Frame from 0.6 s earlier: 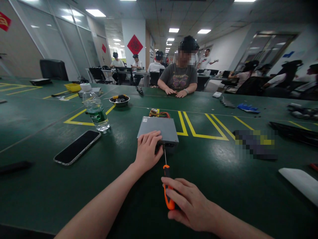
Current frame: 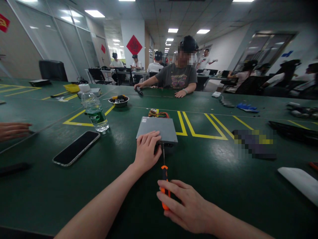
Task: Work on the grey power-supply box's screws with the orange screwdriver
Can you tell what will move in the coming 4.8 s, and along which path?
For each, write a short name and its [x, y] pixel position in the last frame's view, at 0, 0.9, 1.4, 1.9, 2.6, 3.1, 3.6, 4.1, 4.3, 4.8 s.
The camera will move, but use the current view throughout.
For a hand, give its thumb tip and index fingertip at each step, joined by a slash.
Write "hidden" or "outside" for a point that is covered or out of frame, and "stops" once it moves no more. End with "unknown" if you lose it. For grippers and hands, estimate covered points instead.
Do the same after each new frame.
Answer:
right hand: [167, 210]/[159, 196] [169, 204]/[166, 198] [166, 206]/[163, 198] [167, 204]/[163, 199] [167, 208]/[160, 196] [168, 209]/[162, 194] [167, 210]/[160, 193] [167, 210]/[159, 194] [166, 206]/[162, 198] [165, 210]/[167, 196]

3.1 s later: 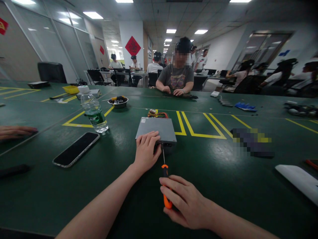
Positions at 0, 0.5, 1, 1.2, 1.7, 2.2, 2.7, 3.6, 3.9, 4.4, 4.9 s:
orange and black screwdriver: [166, 175] [164, 174] [164, 175] [163, 176] [166, 175] [177, 176] [182, 175] [179, 176] [178, 176] stops
right hand: [168, 208]/[162, 193] [167, 208]/[160, 192] [166, 209]/[159, 193] [165, 204]/[162, 196] [165, 209]/[166, 195] [180, 208]/[179, 195] [185, 204]/[185, 193] [182, 210]/[173, 191] [177, 210]/[176, 193] [177, 212]/[175, 197] [174, 207]/[175, 197]

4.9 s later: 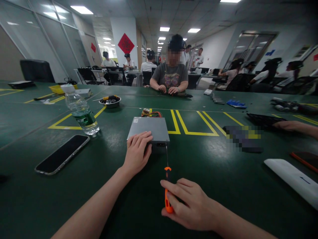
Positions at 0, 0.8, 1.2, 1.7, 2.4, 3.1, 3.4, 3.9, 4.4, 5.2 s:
orange and black screwdriver: [168, 178] [165, 177] [165, 177] [167, 177] [166, 177] [160, 179] [160, 178] [159, 178] stops
right hand: [166, 211]/[167, 199] [164, 211]/[157, 196] [163, 213]/[158, 196] [165, 211]/[158, 196] [163, 216]/[161, 196] [162, 217]/[159, 201] [162, 215]/[158, 198] [159, 214]/[153, 196] [160, 213]/[158, 196] [161, 210]/[152, 198]

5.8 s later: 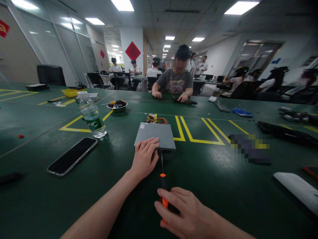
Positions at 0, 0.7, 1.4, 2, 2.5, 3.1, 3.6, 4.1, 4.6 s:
orange and black screwdriver: [163, 184] [163, 184] [161, 184] [169, 182] [169, 182] [166, 183] [177, 188] stops
right hand: [165, 222]/[158, 206] [162, 223]/[161, 207] [162, 218]/[157, 205] [173, 201]/[167, 192] [170, 195]/[171, 181] [167, 184]/[162, 188] [178, 189]/[168, 193] [179, 185]/[171, 189] [182, 190]/[175, 190]

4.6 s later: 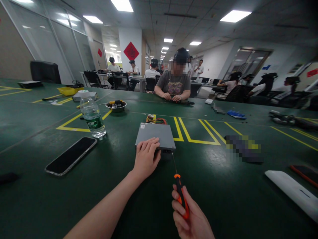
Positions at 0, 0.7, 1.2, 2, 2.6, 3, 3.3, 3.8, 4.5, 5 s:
orange and black screwdriver: [179, 184] [179, 184] [177, 184] [183, 183] [180, 183] [179, 184] [176, 184] [178, 183] [168, 187] [166, 183]
left hand: [158, 151]/[161, 146] [157, 151]/[160, 145] [143, 140]/[139, 132] [157, 152]/[162, 141] [160, 154]/[164, 145] [159, 153]/[164, 145] [159, 153]/[162, 144] stops
right hand: [183, 187]/[176, 188] [182, 185]/[176, 186] [179, 186]/[174, 187] [180, 189]/[181, 186] [178, 186]/[179, 184] [182, 185]/[179, 185] [179, 185]/[173, 180] [180, 185]/[175, 183] [168, 184]/[163, 189] [166, 181]/[164, 184]

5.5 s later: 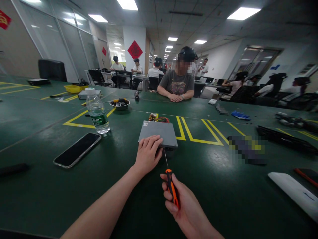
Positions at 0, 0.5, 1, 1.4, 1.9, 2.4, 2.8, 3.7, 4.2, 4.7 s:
orange and black screwdriver: [170, 178] [165, 180] [166, 180] [168, 181] [164, 180] [164, 179] [165, 181] [172, 180] [172, 180] [170, 180]
right hand: [170, 174]/[165, 178] [163, 174]/[159, 179] [167, 175]/[160, 180] [167, 174]/[161, 180] [159, 183]/[159, 185] [162, 181]/[154, 177] [159, 190]/[158, 186] [169, 176]/[170, 182] [168, 176]/[169, 181] [166, 178]/[165, 181]

